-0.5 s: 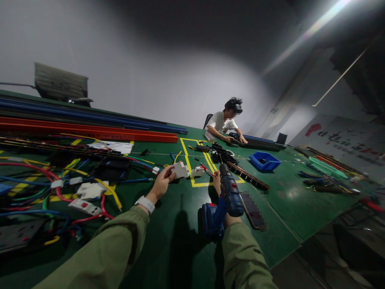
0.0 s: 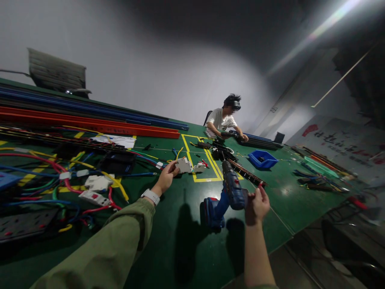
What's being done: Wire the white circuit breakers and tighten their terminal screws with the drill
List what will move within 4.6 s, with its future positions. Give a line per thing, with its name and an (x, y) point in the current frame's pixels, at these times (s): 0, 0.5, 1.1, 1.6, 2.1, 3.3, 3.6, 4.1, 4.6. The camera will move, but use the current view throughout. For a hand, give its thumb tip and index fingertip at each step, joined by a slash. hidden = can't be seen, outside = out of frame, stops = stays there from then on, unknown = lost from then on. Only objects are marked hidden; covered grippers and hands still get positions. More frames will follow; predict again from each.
blue cordless drill: (226, 198) (226, 198) (226, 198) (226, 198) (226, 198) (226, 198) (226, 198) (226, 201) (226, 209)
white circuit breaker: (183, 166) (183, 168) (184, 170) (182, 183) (184, 184) (187, 181) stops
short red wire: (260, 185) (195, 179) (199, 174) (194, 185) (196, 186) stops
right hand: (258, 187)/(259, 186) (201, 185)/(198, 182) (201, 176)/(198, 174) (200, 180)/(202, 175) (200, 183)/(199, 177) (204, 180)/(205, 172) (204, 187)/(203, 178) (225, 206)/(233, 194) (220, 198)/(218, 197)

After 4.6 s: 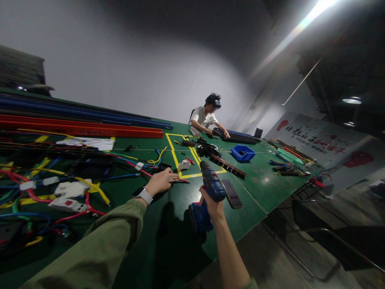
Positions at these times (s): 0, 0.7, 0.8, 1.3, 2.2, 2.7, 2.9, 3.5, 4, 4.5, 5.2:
blue cordless drill: (208, 197) (205, 215) stops
right hand: (202, 188)/(201, 188) (196, 208)/(196, 208) (195, 208)/(196, 208) (195, 209)/(196, 210) stops

